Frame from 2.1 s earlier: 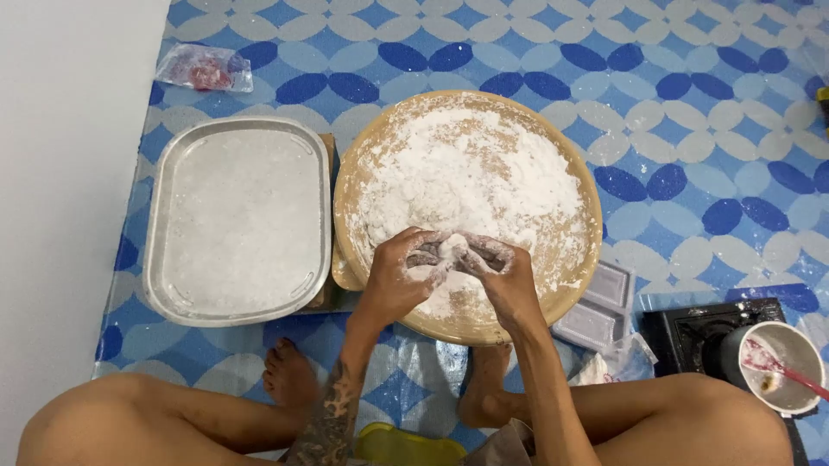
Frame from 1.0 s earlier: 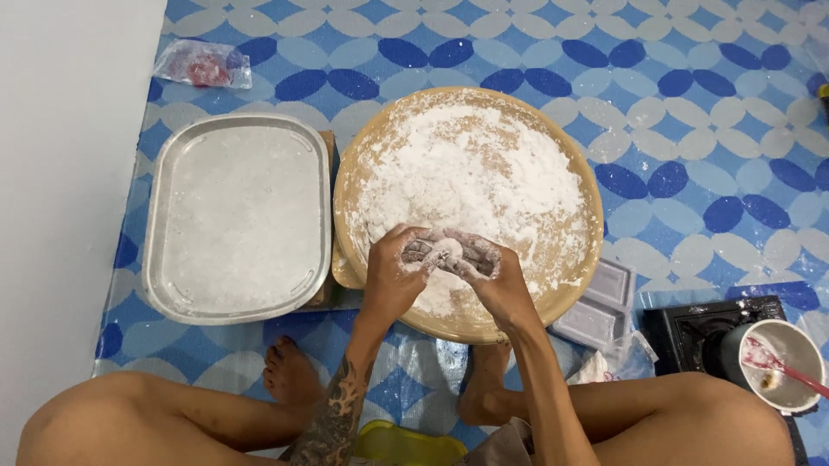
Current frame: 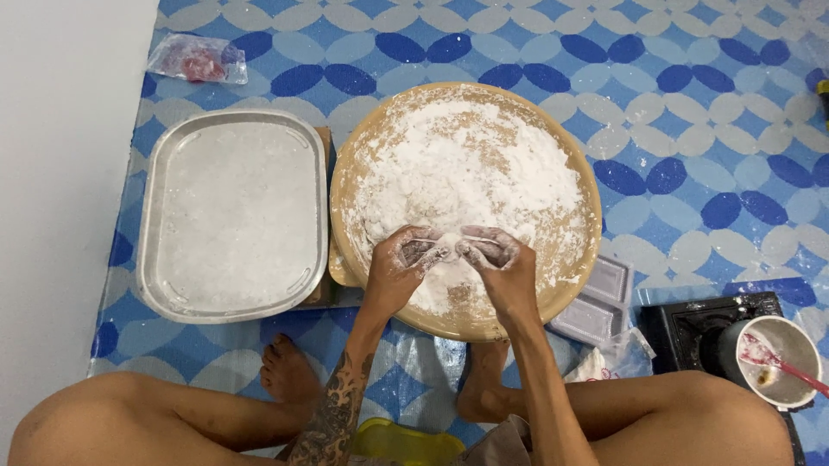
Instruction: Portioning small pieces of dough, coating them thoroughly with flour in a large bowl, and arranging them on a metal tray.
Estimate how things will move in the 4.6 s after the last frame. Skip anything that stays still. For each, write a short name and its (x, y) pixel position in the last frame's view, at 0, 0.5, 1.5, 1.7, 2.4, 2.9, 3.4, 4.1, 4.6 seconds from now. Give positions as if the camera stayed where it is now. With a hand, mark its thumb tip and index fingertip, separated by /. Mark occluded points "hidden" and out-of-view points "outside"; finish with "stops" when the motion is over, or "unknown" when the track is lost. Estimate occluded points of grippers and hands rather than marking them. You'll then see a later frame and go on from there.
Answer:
left hand: (441, 253)/(439, 237) (424, 249)/(426, 232) (430, 245)/(420, 214) (445, 248)/(448, 226) (433, 243)/(433, 235) (428, 238)/(430, 224) (435, 240)/(436, 230) stops
right hand: (460, 253)/(470, 227) (452, 260)/(462, 226) (460, 253)/(464, 240) (456, 252)/(466, 227) (456, 246)/(456, 241) (472, 263)/(485, 244) (484, 259)/(471, 244) (469, 245)/(457, 228) (455, 261)/(473, 228)

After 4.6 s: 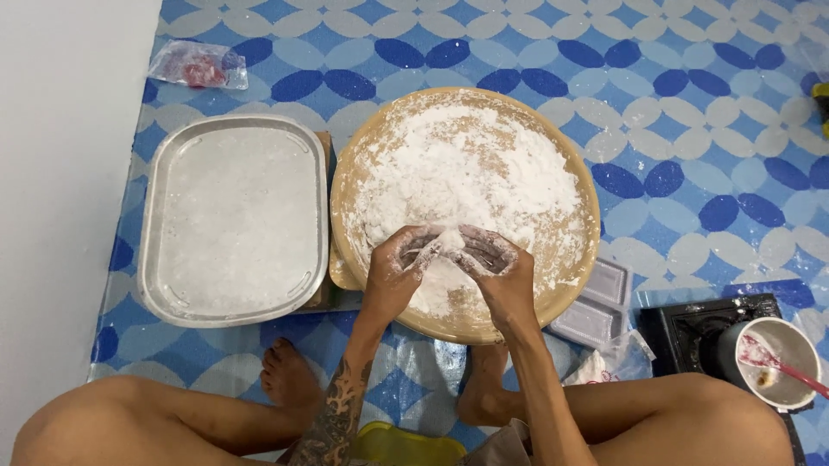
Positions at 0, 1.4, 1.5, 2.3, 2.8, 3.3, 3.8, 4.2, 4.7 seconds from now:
small flour-coated dough ball: (451, 241) (459, 275) (460, 273) (459, 278) (460, 274) (465, 272) (460, 273) (457, 277) (460, 267)
left hand: (440, 246)/(439, 231) (411, 253)/(414, 237) (420, 260)/(422, 243) (418, 261)/(424, 245) (417, 259)/(421, 245) (421, 260)/(425, 246) (416, 262)/(424, 246) stops
right hand: (455, 263)/(472, 231) (482, 288)/(462, 266) (476, 290)/(460, 266) (468, 292)/(459, 277) (484, 291)/(461, 266) (474, 291)/(466, 267) (470, 290)/(459, 270) (468, 290)/(458, 271) (463, 274)/(460, 261)

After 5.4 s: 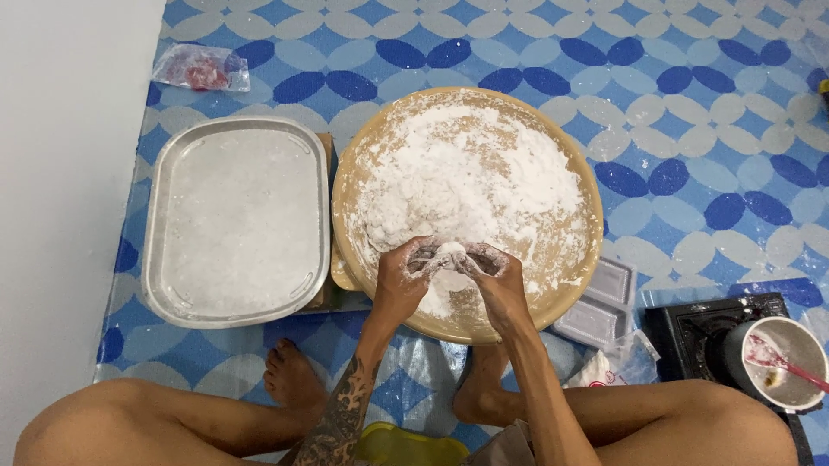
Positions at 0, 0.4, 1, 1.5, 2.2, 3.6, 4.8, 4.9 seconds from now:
left hand: (438, 261)/(441, 242) (440, 261)/(441, 241) (444, 258)/(443, 239) (441, 260)/(440, 241) (436, 251)/(434, 235) (440, 260)/(436, 241) (432, 248)/(427, 228) (427, 248)/(426, 239)

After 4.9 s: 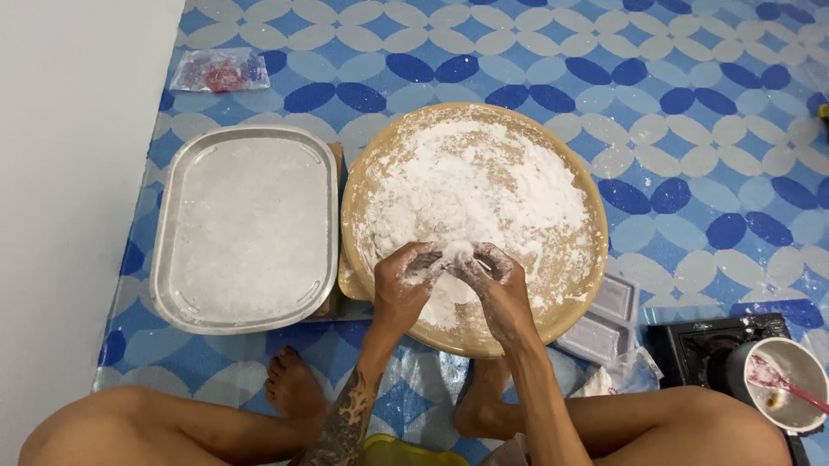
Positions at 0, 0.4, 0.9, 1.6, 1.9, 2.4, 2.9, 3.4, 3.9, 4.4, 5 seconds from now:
left hand: (438, 261)/(437, 252) (443, 264)/(442, 250) (437, 252)/(442, 237) (451, 279)/(448, 258) (447, 275)/(444, 254) (450, 275)/(447, 253) (440, 267)/(440, 243) (445, 279)/(444, 238) (439, 299)/(429, 232) (446, 285)/(454, 241) (449, 264)/(445, 240)
right hand: (461, 255)/(465, 246) (458, 258)/(462, 247) (469, 249)/(497, 222) (449, 276)/(452, 257) (460, 268)/(461, 256) (460, 263)/(459, 255) (459, 263)/(460, 252) (464, 256)/(469, 242) (464, 256)/(470, 240) (468, 257)/(479, 240) (458, 259)/(466, 245)

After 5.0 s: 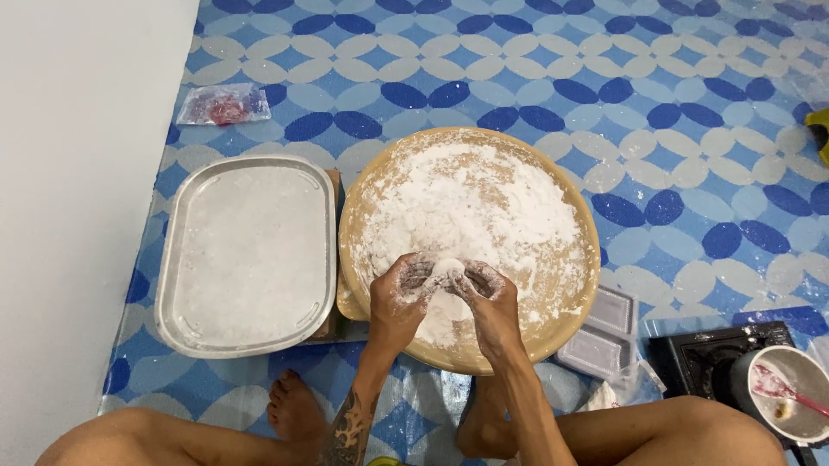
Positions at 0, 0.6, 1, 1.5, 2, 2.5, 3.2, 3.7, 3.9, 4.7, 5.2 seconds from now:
small flour-coated dough ball: (448, 271) (448, 272) (449, 273) (450, 272) (438, 275) (439, 276) (430, 270) (428, 276) (435, 277) (441, 274) (443, 271)
left hand: (441, 279)/(436, 256) (440, 284)/(436, 260) (437, 284)/(433, 262) (435, 273)/(438, 254) (426, 267)/(431, 255) (429, 273)/(431, 259) (425, 275)/(430, 266) (432, 277)/(430, 269) (437, 282)/(438, 270) (421, 282)/(425, 267) (434, 276)/(434, 258)
right hand: (450, 274)/(458, 260) (454, 269)/(456, 261) (452, 271)/(456, 261) (454, 269)/(456, 260) (449, 274)/(448, 260) (457, 270)/(455, 264) (447, 284)/(443, 274) (448, 280)/(445, 264) (446, 280)/(444, 272) (449, 274)/(449, 267) (448, 270)/(451, 263)

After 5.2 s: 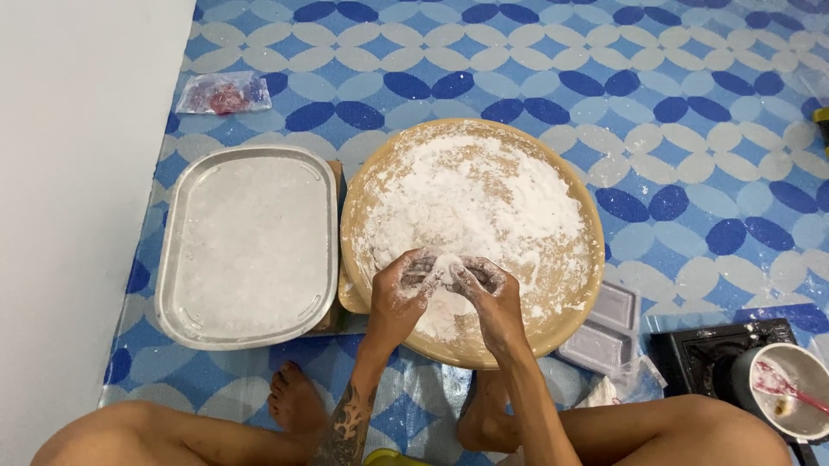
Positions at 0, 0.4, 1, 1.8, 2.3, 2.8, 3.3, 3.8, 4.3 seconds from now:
small flour-coated dough ball: (447, 267) (447, 264) (438, 265) (429, 259) (398, 256) (360, 216) (335, 189) (326, 178) (241, 182)
left hand: (439, 271)/(439, 254) (428, 271)/(430, 257) (425, 273)/(424, 258) (414, 281)/(408, 255) (392, 269)/(391, 248) (346, 222)/(342, 207) (327, 196)/(323, 183) (333, 203)/(325, 182) (381, 233)/(382, 202)
right hand: (452, 266)/(455, 258) (450, 288)/(461, 264) (447, 273)/(453, 256) (440, 264)/(446, 253) (404, 260)/(411, 247) (369, 221)/(371, 209) (352, 201)/(355, 188) (344, 201)/(341, 186) (407, 215)/(405, 203)

